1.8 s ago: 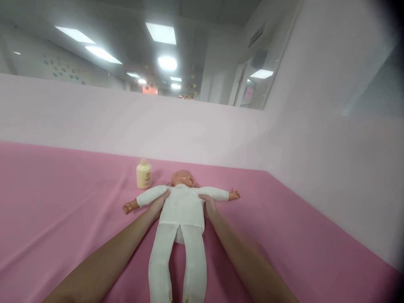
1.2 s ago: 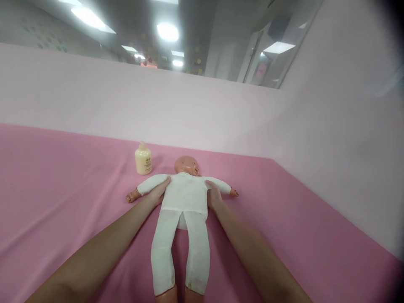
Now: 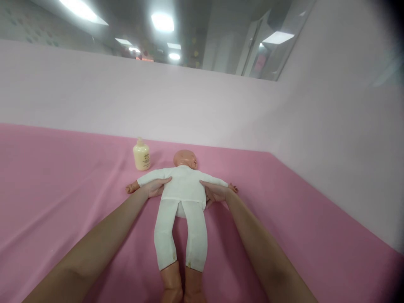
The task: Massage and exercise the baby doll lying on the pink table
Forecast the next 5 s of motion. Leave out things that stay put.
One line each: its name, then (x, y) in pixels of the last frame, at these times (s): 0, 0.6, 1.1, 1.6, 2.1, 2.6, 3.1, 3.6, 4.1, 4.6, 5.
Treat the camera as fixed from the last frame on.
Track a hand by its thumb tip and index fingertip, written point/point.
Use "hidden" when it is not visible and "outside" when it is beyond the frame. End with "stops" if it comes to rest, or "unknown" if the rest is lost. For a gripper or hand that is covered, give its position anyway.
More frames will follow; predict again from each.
left hand: (174, 176)/(178, 177) (166, 188)/(166, 189) (167, 189)/(168, 190) (149, 137)/(150, 132) (190, 153)/(192, 149) (180, 157)/(179, 151) (180, 156)/(175, 149) (180, 157)/(181, 149) stops
right hand: (199, 181)/(196, 196) (208, 205)/(211, 209) (197, 172)/(190, 174) (179, 190)/(172, 185) (192, 151)/(194, 147) (184, 158)/(188, 150) (185, 156)/(187, 150) (186, 157)/(185, 150) (186, 157)/(185, 149) (186, 157)/(189, 149) (186, 158)/(185, 150)

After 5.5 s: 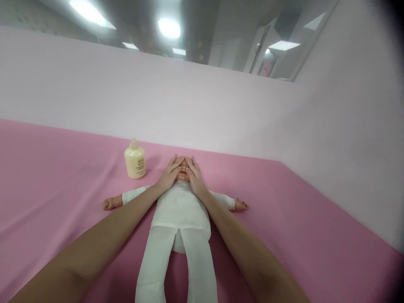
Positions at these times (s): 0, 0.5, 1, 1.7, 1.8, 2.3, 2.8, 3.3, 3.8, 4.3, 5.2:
left hand: (180, 166)/(183, 157) (180, 164)/(174, 156) (177, 162)/(178, 155) (173, 160)/(175, 157) (175, 160)/(179, 158) (174, 161)/(173, 155) (181, 167)/(177, 156) (178, 164)/(174, 156) (176, 163)/(177, 156) (175, 163)/(177, 160) (173, 162)/(177, 161)
right hand: (187, 167)/(187, 157) (188, 165)/(196, 160) (195, 164)/(194, 157) unknown

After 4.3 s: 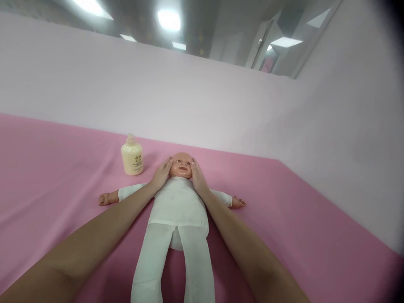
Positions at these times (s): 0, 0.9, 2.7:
left hand: (174, 159)/(175, 156) (171, 158)/(175, 157) (182, 169)/(172, 154)
right hand: (191, 162)/(193, 157) (193, 162)/(192, 156) (184, 168)/(188, 158)

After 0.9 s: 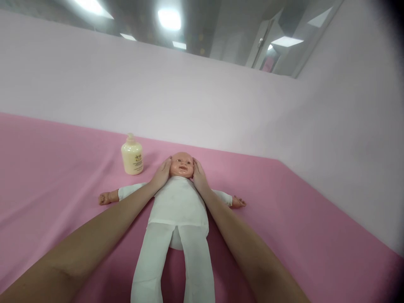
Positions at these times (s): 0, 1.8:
left hand: (171, 158)/(175, 157) (182, 168)/(172, 154)
right hand: (193, 162)/(192, 155) (184, 167)/(188, 157)

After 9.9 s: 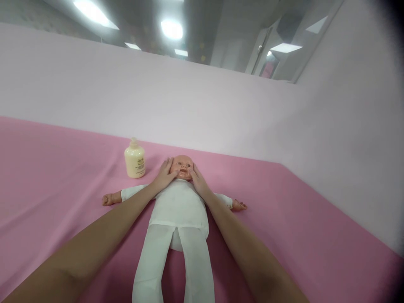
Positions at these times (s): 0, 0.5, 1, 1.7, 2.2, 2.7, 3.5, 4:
left hand: (178, 168)/(173, 157) (179, 167)/(175, 156) (177, 165)/(175, 156) (182, 171)/(184, 158) (180, 168)/(176, 156) (181, 170)/(182, 158) (181, 170)/(186, 161) (179, 168)/(172, 157)

